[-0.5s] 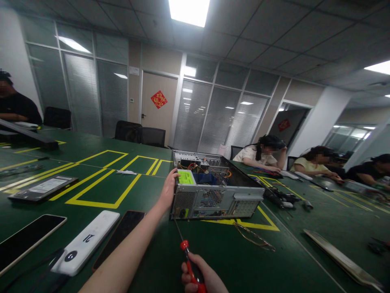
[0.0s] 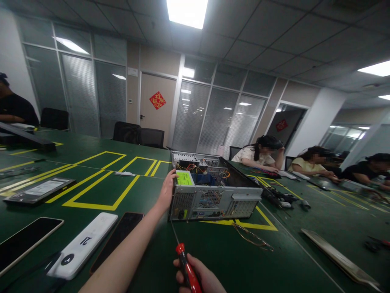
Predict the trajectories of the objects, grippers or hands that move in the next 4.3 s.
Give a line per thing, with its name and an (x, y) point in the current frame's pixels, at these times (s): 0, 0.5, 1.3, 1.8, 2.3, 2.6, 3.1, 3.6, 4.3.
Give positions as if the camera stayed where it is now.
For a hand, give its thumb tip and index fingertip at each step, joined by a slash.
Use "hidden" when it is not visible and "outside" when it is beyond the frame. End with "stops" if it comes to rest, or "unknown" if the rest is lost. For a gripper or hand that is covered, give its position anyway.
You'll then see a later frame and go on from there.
red and black screwdriver: (182, 255) (203, 238) (204, 236) (206, 229) (201, 234) (199, 230) (204, 234) (194, 240) (188, 238)
right hand: (181, 249)/(174, 264) (208, 235)/(195, 237) (210, 235)/(196, 235) (217, 247)/(197, 233) (216, 244)/(198, 236) (210, 257)/(194, 232) (214, 243)/(198, 235) (203, 264)/(185, 241) (196, 252)/(182, 239)

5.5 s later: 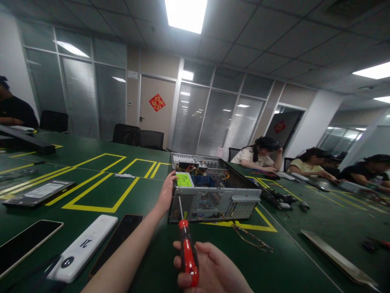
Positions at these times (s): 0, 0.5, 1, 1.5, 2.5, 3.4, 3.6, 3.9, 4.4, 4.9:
red and black screwdriver: (185, 233) (191, 232) (180, 233) (185, 236) (192, 232) (204, 235) stops
right hand: (195, 241)/(177, 245) (199, 236)/(186, 244) (191, 268)/(173, 242) (193, 244)/(178, 241) (190, 253)/(186, 238) (204, 232)/(195, 237) (203, 230)/(200, 244) (204, 228)/(197, 237) (206, 226)/(200, 238) (209, 232)/(201, 240)

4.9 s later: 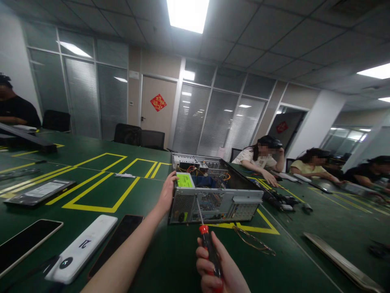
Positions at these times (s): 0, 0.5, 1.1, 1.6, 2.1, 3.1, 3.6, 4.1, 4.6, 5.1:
red and black screwdriver: (205, 237) (207, 237) (190, 240) (191, 238) (191, 237) (190, 237) (192, 237) (191, 238) (191, 238) (207, 255)
right hand: (210, 233)/(202, 242) (212, 233)/(203, 238) (191, 231)/(184, 246) (193, 229)/(188, 244) (192, 232)/(187, 244) (192, 231)/(184, 242) (195, 234)/(186, 243) (194, 233)/(185, 241) (195, 233)/(184, 240) (209, 250)/(199, 259)

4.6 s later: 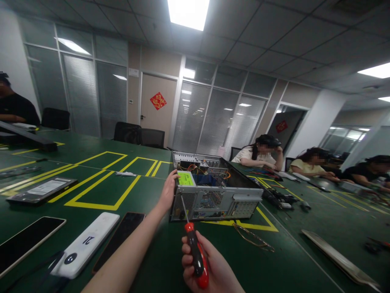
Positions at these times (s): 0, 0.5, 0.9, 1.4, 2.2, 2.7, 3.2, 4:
red and black screwdriver: (191, 234) (207, 251) (204, 255) (204, 256) (205, 256) (204, 255) (195, 253) (196, 250)
right hand: (195, 230)/(185, 237) (209, 247)/(199, 255) (208, 251)/(200, 259) (206, 251)/(200, 260) (205, 251)/(200, 259) (201, 253)/(202, 253) (202, 264)/(191, 259) (207, 269)/(195, 253)

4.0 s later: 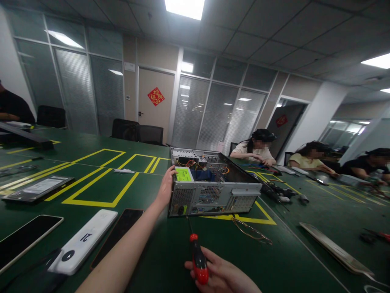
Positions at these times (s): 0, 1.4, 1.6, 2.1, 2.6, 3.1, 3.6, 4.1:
red and black screwdriver: (195, 244) (208, 242) (205, 244) (207, 243) (195, 244) (193, 242) (191, 243) (183, 243)
right hand: (206, 262)/(195, 247) (213, 266)/(204, 242) (204, 268)/(198, 250) (210, 257)/(206, 239) (201, 261)/(194, 243) (200, 257)/(193, 240) (196, 258)/(192, 236) (184, 263)/(183, 242)

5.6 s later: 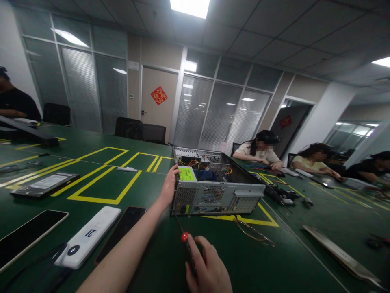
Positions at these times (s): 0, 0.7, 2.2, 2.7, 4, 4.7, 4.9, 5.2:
red and black screwdriver: (186, 242) (183, 240) (184, 242) (185, 241) (226, 226) (233, 225) stops
left hand: (173, 174)/(181, 173) (174, 174)/(181, 173) (174, 174)/(181, 173) (173, 175)/(181, 173) (187, 169)/(188, 173) (200, 183)/(200, 182) stops
right hand: (193, 261)/(187, 236) (186, 263)/(178, 241) (186, 262)/(186, 237) (193, 260)/(184, 242) (237, 237)/(232, 228) (244, 240)/(241, 231) (243, 241)/(239, 231) (241, 241)/(238, 232)

